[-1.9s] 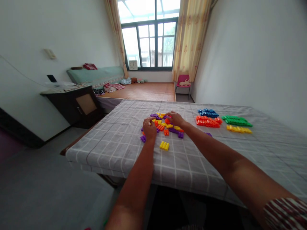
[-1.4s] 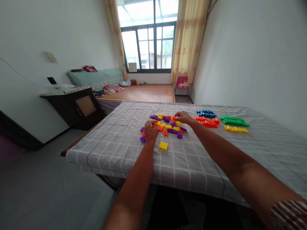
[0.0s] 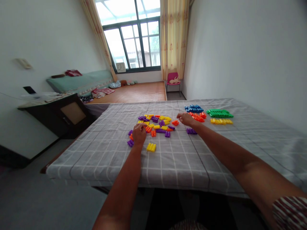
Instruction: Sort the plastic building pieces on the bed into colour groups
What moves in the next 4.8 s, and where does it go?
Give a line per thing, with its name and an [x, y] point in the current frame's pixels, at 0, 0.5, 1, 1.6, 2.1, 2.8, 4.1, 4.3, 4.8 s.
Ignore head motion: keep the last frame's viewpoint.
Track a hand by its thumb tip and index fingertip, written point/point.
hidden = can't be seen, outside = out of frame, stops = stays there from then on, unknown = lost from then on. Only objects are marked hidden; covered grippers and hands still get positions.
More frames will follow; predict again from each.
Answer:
orange building piece: [176, 123] [190, 109] [197, 112] [193, 113] hidden hidden hidden hidden hidden
orange building piece: [157, 116] [157, 116] [157, 116] [157, 116] [157, 117] [175, 114] [198, 117] [192, 121] [217, 113]
left hand: [143, 129]/[147, 126] [144, 128]/[148, 126] [144, 128]/[148, 127] [143, 127]/[147, 126] [145, 130]/[150, 127] [145, 130]/[150, 128] [128, 125]/[130, 123] stops
right hand: [179, 120]/[177, 119] [190, 113]/[187, 110] [199, 114]/[195, 112] [191, 110]/[188, 108] [160, 118]/[157, 115] [173, 116]/[173, 115] [194, 121]/[196, 119] [190, 125]/[190, 123] [210, 112]/[212, 111]

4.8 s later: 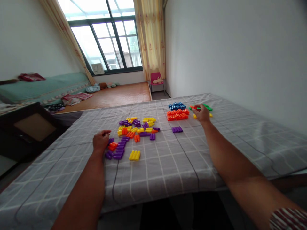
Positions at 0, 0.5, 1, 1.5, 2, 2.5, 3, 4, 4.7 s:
orange building piece: [198, 109] [191, 114] [191, 115] hidden hidden hidden hidden hidden hidden
orange building piece: [125, 132] [125, 132] [125, 132] [125, 132] [125, 132] [134, 129] [171, 110] hidden hidden
left hand: [108, 134]/[110, 132] [108, 135]/[110, 132] [109, 135]/[111, 133] [119, 134]/[121, 132] [127, 134]/[127, 131] [136, 132]/[134, 130] [118, 126]/[118, 125] [124, 138]/[124, 136] [133, 135]/[132, 131]
right hand: [191, 108]/[193, 107] [190, 116]/[192, 115] [192, 117]/[190, 115] [168, 125]/[165, 123] [171, 123]/[168, 121] [141, 135]/[136, 125] [170, 113]/[169, 107] [179, 111]/[176, 106] [148, 132]/[144, 126]

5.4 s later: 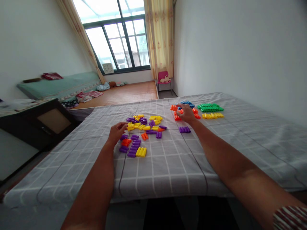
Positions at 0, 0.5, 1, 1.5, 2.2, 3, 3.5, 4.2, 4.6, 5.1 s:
orange building piece: [174, 108] [185, 112] hidden hidden hidden hidden hidden hidden hidden hidden
orange building piece: [144, 136] [144, 136] [144, 137] [147, 129] [186, 108] [195, 110] hidden hidden hidden hidden
orange building piece: [161, 129] [161, 129] [161, 129] [161, 129] [161, 129] [161, 129] [161, 129] [158, 121] [185, 108] [193, 111]
left hand: [129, 124]/[128, 125] [129, 128]/[129, 127] [144, 141]/[147, 138] [148, 132]/[145, 129] [127, 123]/[127, 122] [125, 128]/[126, 127] [153, 129]/[157, 128] [159, 124]/[157, 120] [150, 121]/[149, 118] [145, 119]/[145, 116]
right hand: [177, 112]/[175, 106] [183, 115]/[180, 110] [170, 118]/[167, 117] [154, 133]/[150, 125] [184, 110]/[183, 106] [194, 108]/[192, 105] [182, 113]/[177, 112] [161, 127]/[157, 122] [182, 110]/[181, 105] [191, 111]/[190, 106]

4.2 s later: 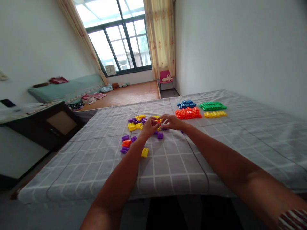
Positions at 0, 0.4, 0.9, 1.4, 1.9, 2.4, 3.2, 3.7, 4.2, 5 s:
orange building piece: [159, 121] [186, 108] [195, 110] hidden hidden hidden hidden hidden hidden hidden
orange building piece: [127, 143] [127, 143] [127, 143] [127, 143] [131, 135] [157, 124] [190, 108] hidden hidden hidden
yellow building piece: hidden hidden hidden hidden hidden hidden [140, 129] [143, 128] [153, 127] [215, 101]
left hand: [160, 124]/[158, 120] [151, 121]/[150, 118] [146, 120]/[146, 117] [122, 138]/[125, 136] [135, 138]/[133, 132] [158, 129]/[156, 120] [131, 159]/[131, 144] [144, 130]/[146, 126] [150, 127]/[152, 121] [132, 123]/[134, 120]
right hand: [162, 127]/[158, 122] [183, 109]/[182, 105] [192, 110]/[191, 105] [184, 111]/[181, 108] [176, 115]/[172, 112] [160, 128]/[156, 122] [189, 107]/[188, 104] [182, 110]/[178, 107] [157, 130]/[152, 125] [212, 104]/[216, 100]

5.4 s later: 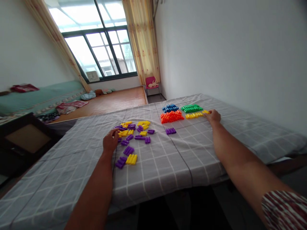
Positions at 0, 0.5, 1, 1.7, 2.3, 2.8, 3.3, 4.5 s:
purple building piece: [140, 129] [140, 129] [140, 129] [140, 129] [179, 126] [178, 130] [182, 129] [182, 129]
purple building piece: [151, 132] [151, 132] [151, 132] [151, 132] [151, 132] [151, 132] [154, 132] [186, 130]
left hand: [117, 132]/[119, 129] [115, 132]/[117, 129] [125, 134]/[127, 131] [135, 129]/[135, 126] [176, 130]/[180, 123] [178, 134]/[178, 125] [153, 131]/[151, 130] [143, 127]/[142, 123]
right hand: [204, 113]/[208, 112] [206, 111]/[206, 109] [203, 110]/[201, 107] [200, 111]/[197, 108] [196, 111]/[193, 109] [182, 123]/[181, 124] [188, 117]/[190, 120] [187, 117]/[188, 121]

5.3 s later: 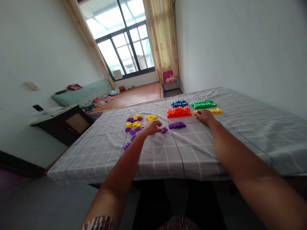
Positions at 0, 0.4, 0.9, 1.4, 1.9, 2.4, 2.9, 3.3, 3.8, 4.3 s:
purple building piece: [165, 130] [165, 129] [166, 127] [168, 126] [169, 126] [170, 126] stops
left hand: [162, 131]/[162, 127] [164, 132]/[165, 127] [168, 131]/[169, 123] [171, 130]/[170, 123] [172, 130]/[171, 124] [173, 130]/[173, 124] [173, 130]/[173, 124] [176, 130]/[175, 122] [145, 128]/[147, 127] [152, 122]/[152, 118]
right hand: [194, 114]/[196, 118] [194, 117]/[194, 117] [202, 110]/[202, 111] [221, 110]/[222, 108] [214, 106]/[218, 106] [193, 114]/[190, 112] [195, 115]/[193, 113] [202, 113]/[200, 109] [208, 109]/[205, 104] [209, 109]/[205, 105]

